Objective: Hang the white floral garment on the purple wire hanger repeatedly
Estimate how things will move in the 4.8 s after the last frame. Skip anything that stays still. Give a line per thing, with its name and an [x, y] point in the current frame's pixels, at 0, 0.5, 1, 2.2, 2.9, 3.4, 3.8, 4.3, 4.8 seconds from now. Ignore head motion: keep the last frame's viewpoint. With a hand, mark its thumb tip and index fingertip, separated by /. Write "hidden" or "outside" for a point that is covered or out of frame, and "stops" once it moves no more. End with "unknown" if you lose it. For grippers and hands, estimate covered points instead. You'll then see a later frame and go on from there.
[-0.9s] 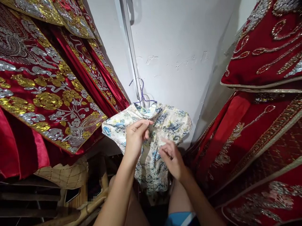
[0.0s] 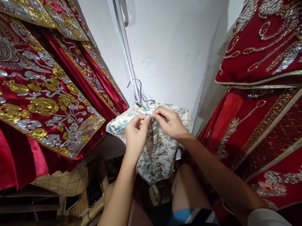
white floral garment: [153, 139] [152, 140] [160, 142] [141, 158] [158, 174] [162, 178] [150, 159] [140, 161] [145, 159]
left hand: [151, 116]/[150, 121] [153, 119]/[152, 125] [152, 143]/[145, 141] [132, 142]/[133, 138] [150, 163]/[154, 163] [157, 170]/[149, 176] [127, 168]/[116, 177] [101, 145]/[100, 155] unknown
right hand: [154, 115]/[153, 120] [153, 117]/[151, 120] [192, 95]/[190, 98] [163, 142]/[160, 148] [161, 167]/[163, 159] [169, 159]/[173, 158] [156, 121]/[151, 115] [167, 124]/[169, 127] [169, 125]/[169, 128]

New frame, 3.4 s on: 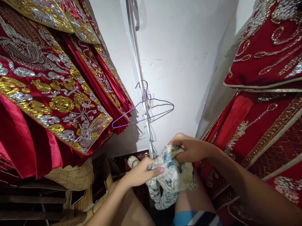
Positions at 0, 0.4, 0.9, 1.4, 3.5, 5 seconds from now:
white floral garment: [170, 177] [156, 158] [147, 160] [152, 158] [155, 150] hidden
left hand: [164, 169]/[156, 175] [134, 166]/[123, 174] [112, 142]/[110, 151] unknown
right hand: [177, 158]/[181, 157] [163, 122]/[157, 115] [173, 125]/[176, 128] [175, 125]/[176, 129] unknown

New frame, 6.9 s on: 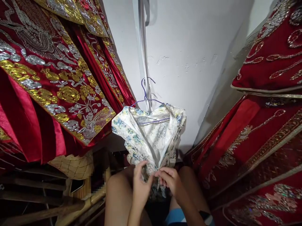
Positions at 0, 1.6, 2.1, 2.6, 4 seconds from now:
white floral garment: [149, 143] [152, 140] [155, 145] [164, 172] [148, 150]
left hand: [149, 171]/[145, 163] [121, 104]/[123, 106] [128, 149]/[130, 148] [156, 156]/[159, 160] [122, 121]/[122, 120]
right hand: [158, 172]/[157, 179] [151, 131]/[152, 137] [163, 152]/[164, 160] [169, 150]/[160, 162] [161, 126]/[163, 130]

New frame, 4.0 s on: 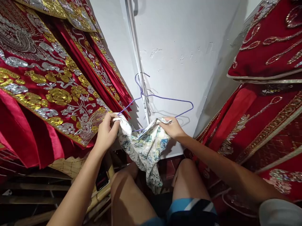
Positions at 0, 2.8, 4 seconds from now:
white floral garment: [147, 148] [151, 142] [144, 139]
purple wire hanger: [147, 108] [158, 94] [147, 99]
right hand: [158, 123]/[160, 127] [190, 106]/[186, 112] [160, 155]/[162, 165]

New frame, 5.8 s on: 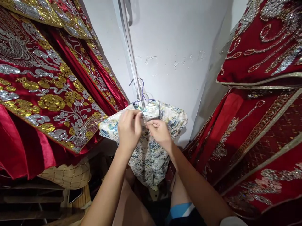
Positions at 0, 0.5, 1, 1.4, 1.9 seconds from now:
white floral garment: [147, 141] [151, 138] [157, 167] [154, 187] [153, 164]
left hand: [139, 113]/[141, 114] [103, 136]/[104, 134] [139, 155]/[140, 156] [148, 155]/[151, 155] [141, 180]/[139, 189]
right hand: [146, 124]/[148, 130] [150, 156]/[153, 162] [164, 158]/[168, 167] [151, 179]/[145, 169] [154, 124]/[150, 119]

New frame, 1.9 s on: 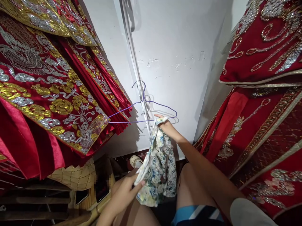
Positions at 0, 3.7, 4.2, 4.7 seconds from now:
white floral garment: [158, 164] hidden hidden [144, 148]
right hand: [158, 124]/[154, 120] [172, 179]/[159, 172] [164, 180]/[153, 181] [157, 150]/[157, 157]

